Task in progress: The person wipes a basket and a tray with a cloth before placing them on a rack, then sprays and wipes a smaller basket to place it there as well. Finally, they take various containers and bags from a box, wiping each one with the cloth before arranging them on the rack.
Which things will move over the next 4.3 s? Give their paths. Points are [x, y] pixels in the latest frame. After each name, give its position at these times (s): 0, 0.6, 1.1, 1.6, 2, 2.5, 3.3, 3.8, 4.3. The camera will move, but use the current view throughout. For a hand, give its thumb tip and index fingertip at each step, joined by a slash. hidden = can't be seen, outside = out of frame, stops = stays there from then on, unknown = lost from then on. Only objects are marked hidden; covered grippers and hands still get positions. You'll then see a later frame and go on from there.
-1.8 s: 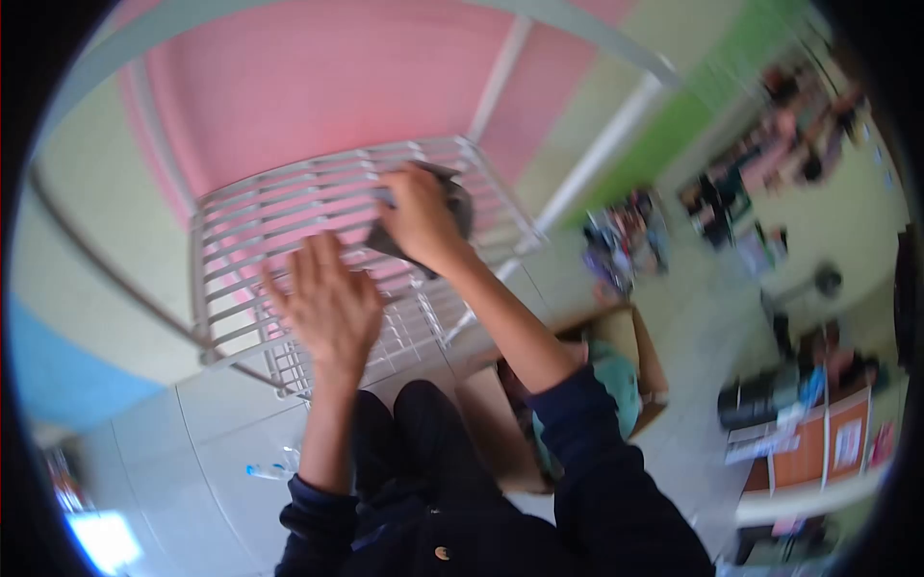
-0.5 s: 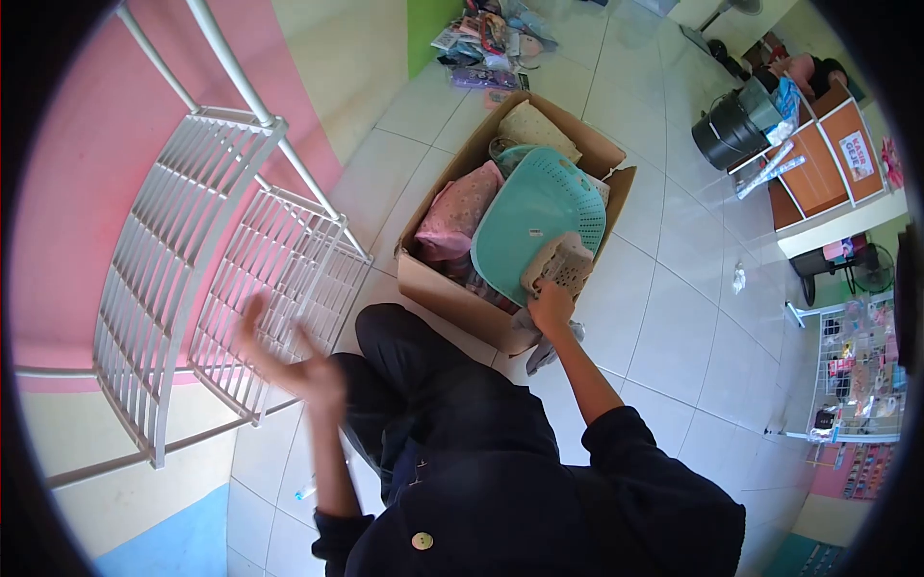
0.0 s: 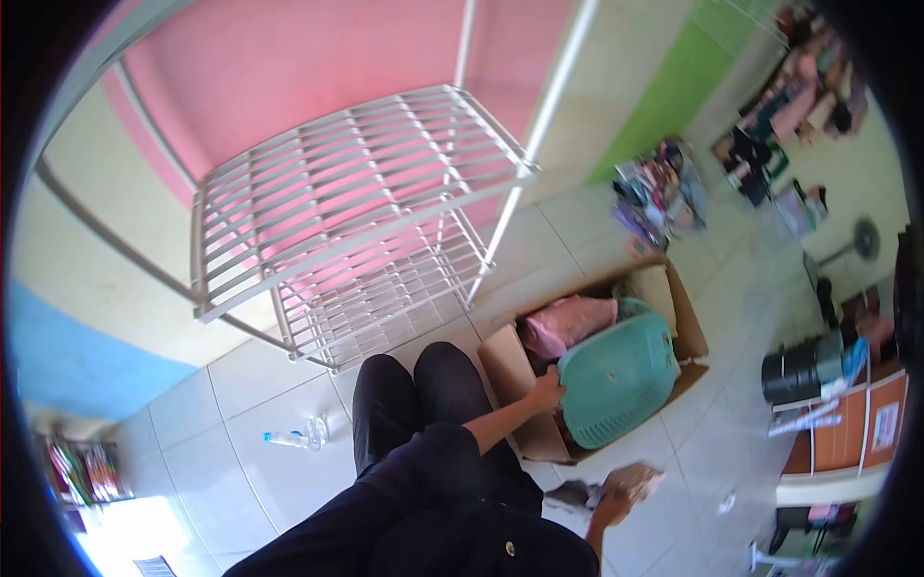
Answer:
gray cloth: [575, 495] [664, 444] [453, 394] [452, 419] [451, 428] [498, 393] [432, 438] [450, 442] [541, 446]
large teal plastic basket: [616, 378] [499, 336] [437, 378] [400, 394] [417, 389] [448, 370] [379, 401] [374, 409] [490, 401]
small brown perforated basket: [634, 482] [561, 488] stops
left hand: [569, 385]/[557, 371] [418, 338]/[417, 326] [357, 376]/[369, 376] [335, 419]/[347, 419] [287, 424]/[261, 447] [278, 419]/[272, 439] [362, 460]/[359, 447] [360, 483]/[358, 461] [287, 417]/[270, 423]
right hand: [613, 485]/[617, 489] [710, 430]/[692, 421] [476, 379]/[477, 374] [466, 430]/[460, 412] [458, 442]/[457, 428] [515, 397]/[511, 384] [451, 457]/[445, 442] [468, 455]/[467, 439] [558, 456]/[561, 446]

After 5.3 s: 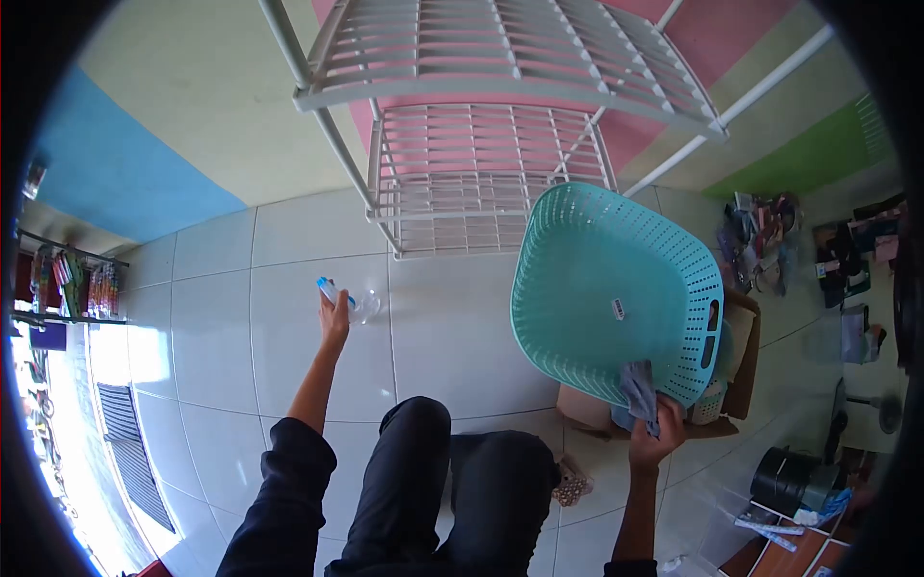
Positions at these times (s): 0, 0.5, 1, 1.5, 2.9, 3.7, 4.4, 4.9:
gray cloth: [638, 395] [611, 401] [506, 364] [461, 388] [430, 436] [430, 437] [490, 413] [508, 359]
large teal plastic basket: [616, 297] [591, 315] [483, 314] [485, 306] stops
clear spray bottle with blue nozzle: [351, 300] [354, 290] [359, 292] [381, 298] [514, 394] [545, 417] [559, 422] [564, 406]
left hand: [343, 289]/[330, 280] [350, 273]/[339, 265] [349, 286]/[345, 281] [459, 423]/[426, 362] [428, 451]/[431, 456] [427, 448]/[429, 454] [496, 422]/[497, 419] [499, 346]/[483, 343]
right hand: [646, 411]/[650, 399] [623, 412]/[629, 399] [515, 383]/[518, 368] [456, 375]/[449, 377] [498, 401]/[493, 379] [530, 417]/[534, 395] [544, 419]/[582, 410] [519, 368]/[523, 355]

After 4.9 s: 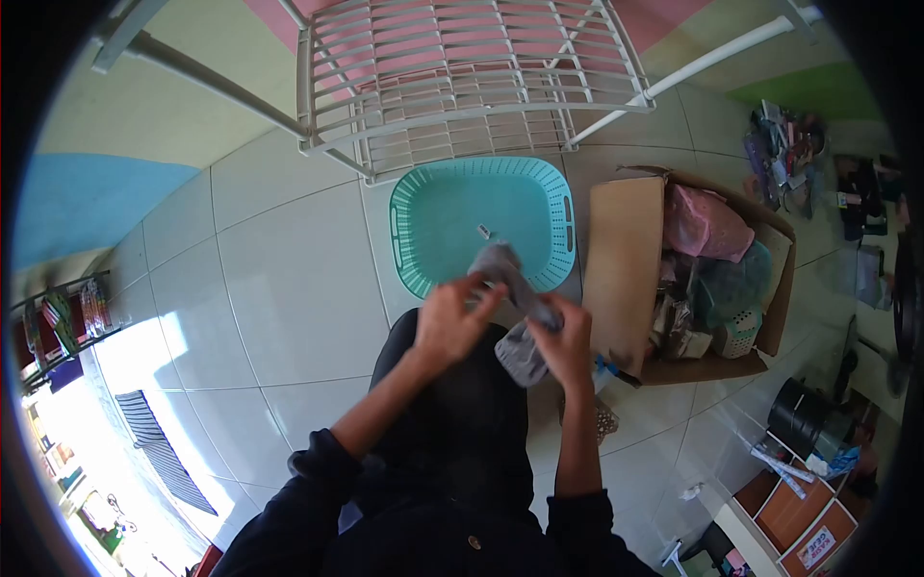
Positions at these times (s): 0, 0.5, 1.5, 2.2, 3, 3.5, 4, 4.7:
gray cloth: [515, 306] [581, 281] [530, 218] [499, 226] [522, 203] [526, 256] [426, 204] [527, 212]
left hand: [502, 293]/[482, 285] [477, 259]/[485, 230] [404, 257]/[396, 223] stops
right hand: [531, 316]/[536, 298] [605, 287]/[607, 290] [500, 192]/[520, 178] [472, 213]/[486, 191] [512, 205]/[522, 180] [502, 281]/[494, 281] [423, 214]/[418, 209] [535, 195]/[539, 190]

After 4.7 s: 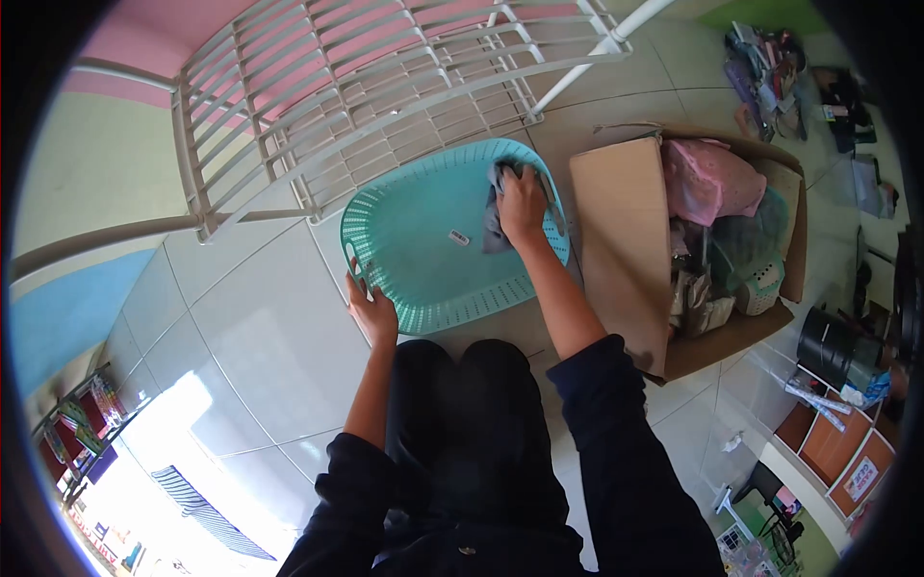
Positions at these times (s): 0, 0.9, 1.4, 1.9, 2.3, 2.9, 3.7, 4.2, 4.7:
gray cloth: [500, 206] [515, 378] outside hidden hidden hidden [497, 424] [473, 417] [459, 415]
large teal plastic basket: [455, 237] [440, 266] hidden hidden hidden hidden hidden hidden hidden
dark brown packet: hidden hidden hidden hidden hidden hidden [703, 313] [685, 294] [687, 302]
left hand: [375, 292]/[353, 261] [333, 337]/[329, 301] unknown
right hand: [504, 184]/[507, 178] [530, 337]/[533, 335] unknown

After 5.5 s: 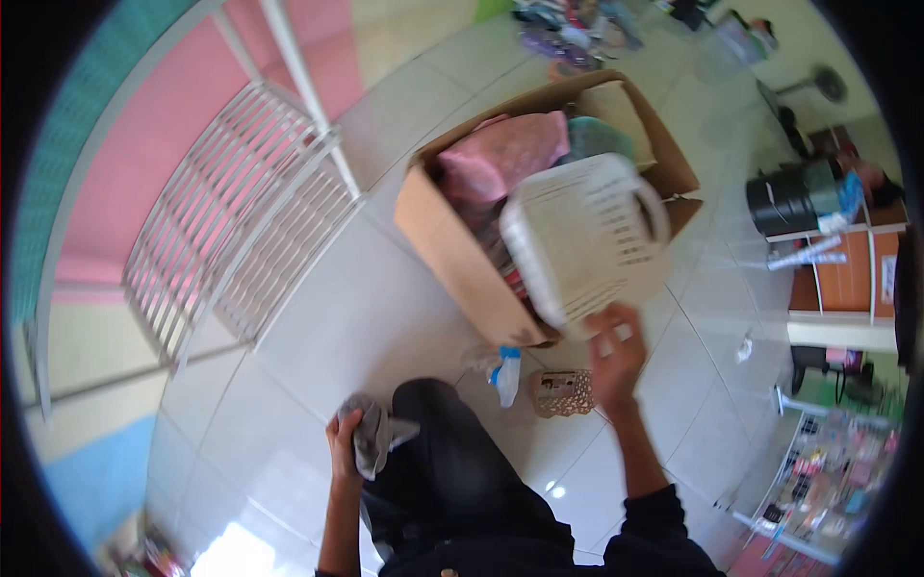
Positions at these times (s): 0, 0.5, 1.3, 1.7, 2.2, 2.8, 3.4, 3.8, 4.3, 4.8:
gray cloth: [371, 431] [334, 447] [332, 461] [333, 478] [328, 486] [327, 487] [327, 486] [327, 485] [351, 464] [384, 370]
clear spray bottle with blue nozzle: [497, 371] [497, 371] [494, 396] [454, 377] [411, 358] [420, 366] [435, 369] [429, 376] [469, 364] [470, 367]
small white plastic basket: [585, 241] [346, 319] stops
left hand: [354, 414]/[366, 407] [314, 436]/[308, 427] [327, 420]/[321, 427] [323, 442]/[318, 446] [312, 450]/[311, 455] [312, 449]/[311, 454] unknown
right hand: [593, 328]/[590, 310] [382, 383]/[374, 373] [471, 397]/[489, 368] [441, 392]/[421, 358] [397, 357]/[379, 340] [405, 365]/[400, 354] [423, 362]/[420, 356] [416, 376]/[408, 363] [458, 365]/[474, 330] [379, 373]/[380, 346]

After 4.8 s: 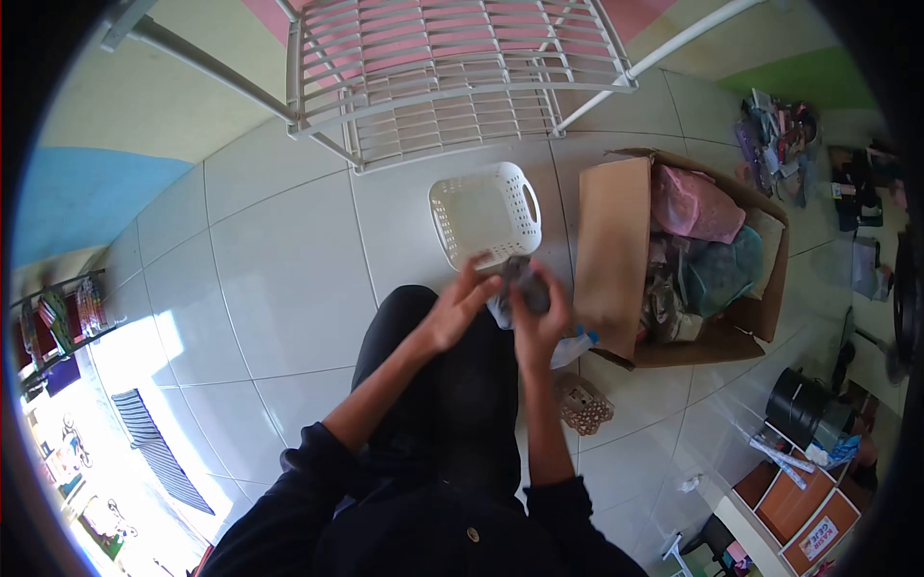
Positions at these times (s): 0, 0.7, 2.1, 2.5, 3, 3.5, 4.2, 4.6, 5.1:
gray cloth: [520, 288] [512, 209] [458, 254] [529, 180] [460, 203] [450, 234] [582, 197] [532, 228] [448, 208]
small white plastic basket: [485, 216] [502, 206] [475, 258] [379, 254] [302, 279] [271, 288] [472, 213] [472, 213] [477, 221]
left hand: [497, 279]/[492, 255] [450, 211]/[455, 181] [427, 260]/[422, 228] [330, 270]/[322, 246] [258, 298]/[244, 278] [229, 308]/[217, 295] [444, 214]/[422, 171] [511, 256]/[507, 219] [442, 239]/[418, 215]
right hand: [513, 287]/[534, 267] [499, 218]/[507, 204] [460, 248]/[467, 241] [521, 181]/[542, 163] [471, 199]/[485, 176] [460, 232]/[446, 209] [639, 225]/[609, 195] [571, 259]/[569, 207] [460, 214]/[465, 191]

